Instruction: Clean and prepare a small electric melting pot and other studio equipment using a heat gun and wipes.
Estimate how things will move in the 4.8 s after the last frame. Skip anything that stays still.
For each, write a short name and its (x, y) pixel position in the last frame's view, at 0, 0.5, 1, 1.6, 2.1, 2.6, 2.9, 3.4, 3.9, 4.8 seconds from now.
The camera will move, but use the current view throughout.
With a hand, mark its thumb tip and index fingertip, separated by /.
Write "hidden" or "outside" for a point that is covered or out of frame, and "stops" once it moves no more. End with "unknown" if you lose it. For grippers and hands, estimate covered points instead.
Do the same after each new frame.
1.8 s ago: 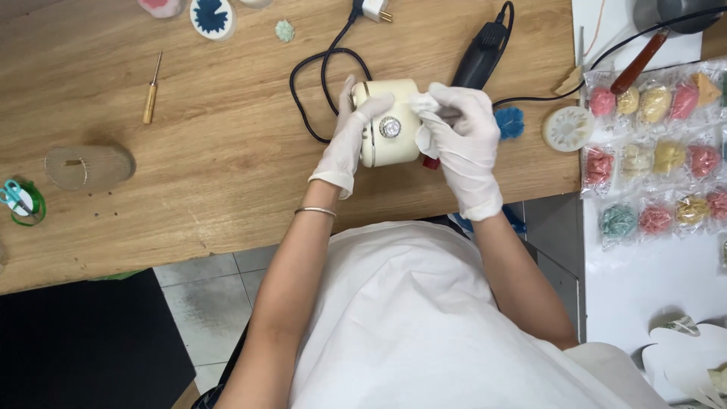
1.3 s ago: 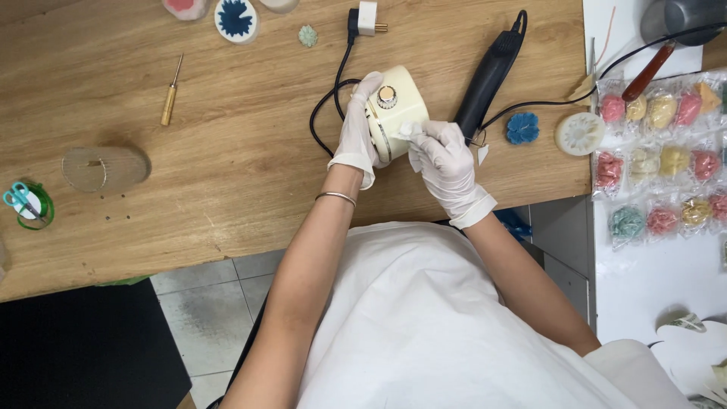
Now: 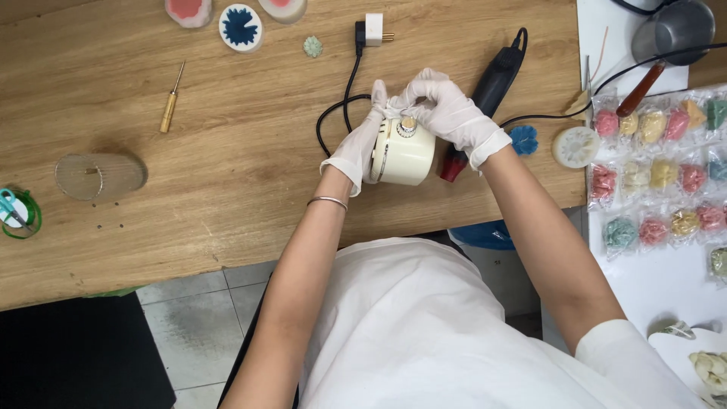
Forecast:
cream electric melting pot with cord: (403, 151) (410, 143) (409, 154) (408, 144) (388, 152) (381, 151) (384, 145) (375, 140) (382, 143) (406, 131)
crumpled white wipe: (400, 108) (392, 93) (389, 122) (404, 80) (394, 111) (383, 130) (388, 134) (410, 128) (407, 96) (431, 76)
left hand: (379, 85)/(413, 118) (407, 147)/(381, 105) (403, 149)/(378, 106) (400, 143)/(381, 107) (392, 148)/(381, 111) (344, 115)/(383, 124) (361, 117)/(374, 120) (369, 104)/(363, 107) (371, 108)/(366, 107) (429, 169)/(363, 111)
right hand: (403, 114)/(408, 110) (395, 92)/(401, 95) (390, 125)/(398, 115) (403, 78)/(411, 84) (397, 125)/(406, 102) (378, 140)/(382, 153) (374, 140)/(377, 158) (386, 125)/(389, 134) (400, 105)/(398, 98) (498, 60)/(510, 56)

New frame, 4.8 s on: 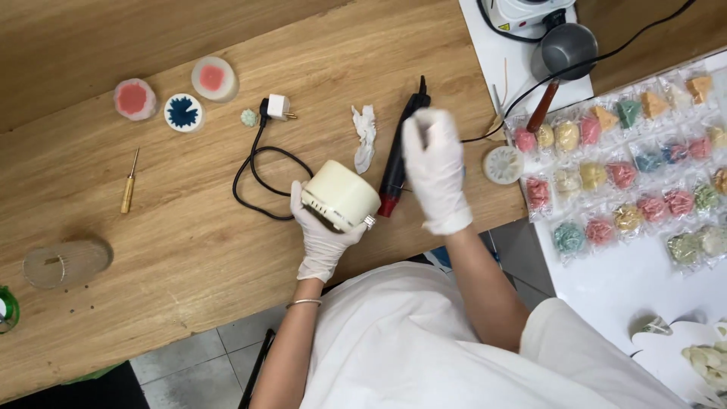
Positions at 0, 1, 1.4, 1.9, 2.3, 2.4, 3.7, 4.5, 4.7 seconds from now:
black heat gun with red nozzle: (400, 150) (451, 122) (351, 207) (346, 240) (356, 233) (363, 234) (408, 220) (371, 188) (347, 180)
left hand: (369, 225)/(297, 185) (372, 236)/(306, 184) (363, 241)/(302, 178) stops
right hand: (404, 127)/(417, 119) (536, 62)/(486, 56) (351, 182)/(364, 162) (349, 233)/(364, 199) (367, 223)/(381, 200) (377, 228)/(390, 201) (441, 210)/(444, 188) (401, 166)/(406, 154) (367, 150)/(383, 136)

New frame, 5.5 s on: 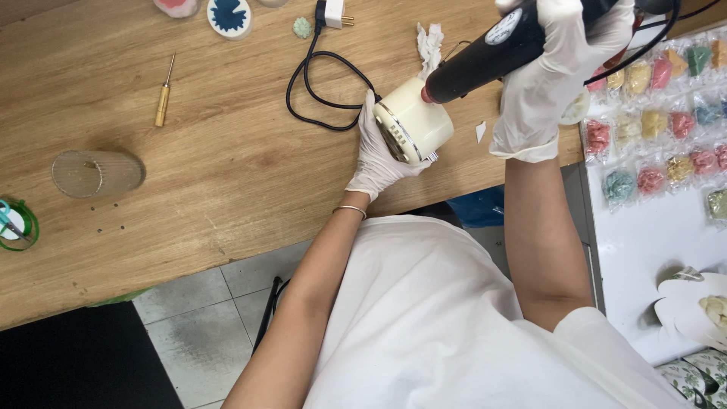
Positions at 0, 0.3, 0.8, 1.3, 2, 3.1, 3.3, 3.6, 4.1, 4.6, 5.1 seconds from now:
crumpled white wipe: (429, 48) (429, 48) (429, 48) (429, 48) (429, 48) (429, 48) (429, 48) (429, 48) (424, 104) (437, 131) (414, 139)
black heat gun with red nozzle: (511, 41) (536, 66) (542, 111) (504, 136) (544, 137) (485, 43) (484, 39) (460, 51) (471, 36) stops
right hand: outside (586, 21)/(603, 7) (601, 86)/(598, 69) (542, 116)/(552, 95) (611, 117)/(607, 92) outside outside (449, 11)/(450, 3) (429, 85)/(426, 77) (438, 125)/(432, 116) (431, 151)/(421, 135)

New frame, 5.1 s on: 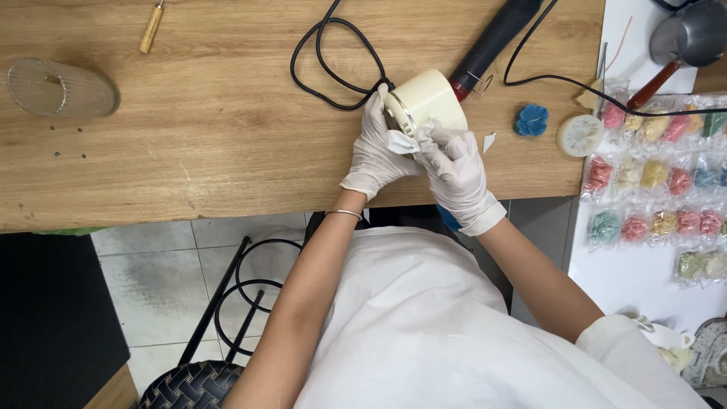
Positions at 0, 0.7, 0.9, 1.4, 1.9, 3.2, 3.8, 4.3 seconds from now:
cream electric melting pot with cord: (425, 110) (426, 106) (424, 111) (426, 120) (409, 144) (377, 146) outside outside
crumpled white wipe: (409, 139) (419, 140) (438, 133) (444, 90) (424, 148) hidden (410, 201) (410, 201)
left hand: (432, 162)/(378, 87) (431, 160)/(382, 84) (435, 161)/(379, 83) (427, 162)/(390, 89) (399, 169)/(407, 143) (394, 247)/(277, 82) outside/(0, 40) outside
right hand: (424, 156)/(417, 137) (428, 152)/(429, 134) (442, 143)/(453, 133) (452, 100)/(454, 98) (436, 148)/(440, 136) (406, 161)/(416, 92) (316, 148)/(316, 142) (356, 162)/(362, 142)

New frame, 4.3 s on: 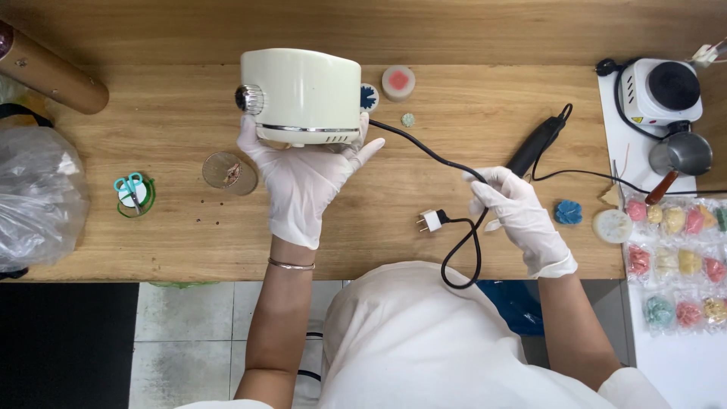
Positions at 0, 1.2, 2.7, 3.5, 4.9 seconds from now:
cream electric melting pot with cord: (301, 97) (485, 196) (475, 128) (461, 140) (524, 238)
left hand: (251, 119)/(320, 83) (461, 172)/(497, 186) (457, 122)/(469, 120) (459, 159)/(416, 112) (507, 220)/(510, 213)
right hand: (471, 187)/(470, 179) (512, 184)/(557, 167) (524, 233)/(527, 234) (550, 188)/(547, 185) (545, 197)/(537, 183)

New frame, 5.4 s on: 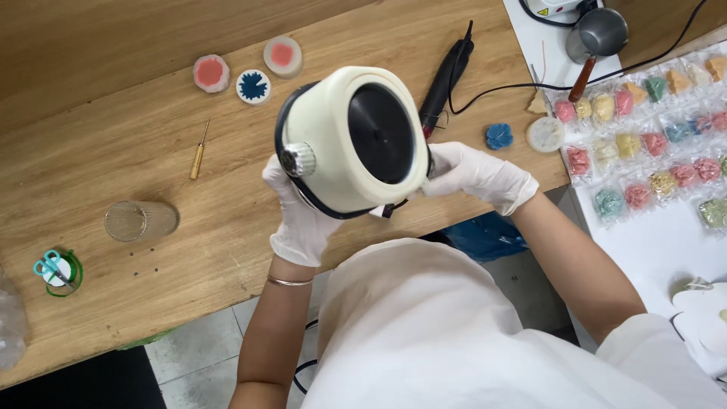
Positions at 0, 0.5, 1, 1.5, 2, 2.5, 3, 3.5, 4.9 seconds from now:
cream electric melting pot with cord: (354, 142) (279, 110) (312, 129) (352, 163) (365, 234) (415, 225) (539, 150) (573, 30) hidden
left hand: (272, 159)/(331, 130) (218, 152)/(266, 108) (325, 151)/(262, 129) (373, 184)/(299, 150) (328, 228)/(358, 223) (384, 198)/(405, 213) (492, 114)/(491, 165) (592, 23)/(540, 3) outside
right hand: (425, 188)/(408, 174) (393, 210)/(400, 211) (429, 190)/(414, 183) (425, 177)/(411, 171) (357, 200)/(338, 190) (439, 168)/(432, 141) (610, 120)/(568, 114) (624, 25)/(615, 13) (556, 0)/outside

